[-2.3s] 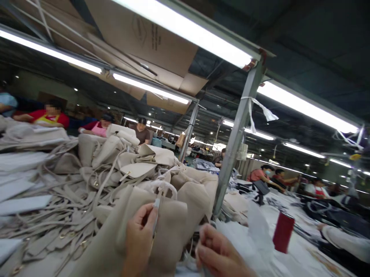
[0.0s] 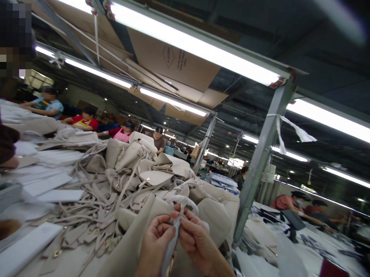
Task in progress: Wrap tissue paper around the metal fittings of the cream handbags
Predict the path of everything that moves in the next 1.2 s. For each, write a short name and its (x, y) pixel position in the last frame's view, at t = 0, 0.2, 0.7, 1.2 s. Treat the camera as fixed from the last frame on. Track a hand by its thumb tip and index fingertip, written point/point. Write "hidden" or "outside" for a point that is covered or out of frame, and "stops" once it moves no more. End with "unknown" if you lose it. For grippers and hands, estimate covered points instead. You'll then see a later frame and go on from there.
right hand: (181, 215)/(176, 207) (181, 216)/(176, 207) (179, 220)/(176, 209) (179, 226)/(173, 212)

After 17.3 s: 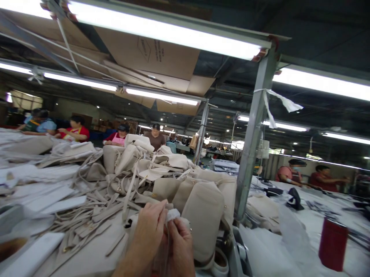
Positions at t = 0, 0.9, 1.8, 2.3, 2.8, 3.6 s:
small cream handbag with strap tab: (156, 235) (154, 243) (155, 247) stops
left hand: (164, 210)/(168, 204) (168, 246)/(174, 253) (167, 262)/(171, 267) (162, 264)/(165, 270) (166, 266)/(171, 272) (171, 266)/(171, 267)
right hand: (168, 222)/(166, 218) (172, 258)/(168, 256) (169, 261)/(175, 240) (167, 264)/(178, 236) (174, 259)/(180, 241) (170, 263)/(172, 258)

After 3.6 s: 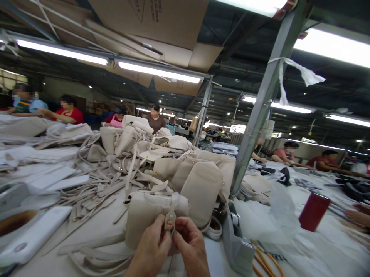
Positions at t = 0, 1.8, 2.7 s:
left hand: (172, 232)/(171, 232) (167, 212)/(169, 219) (164, 215)/(164, 224)

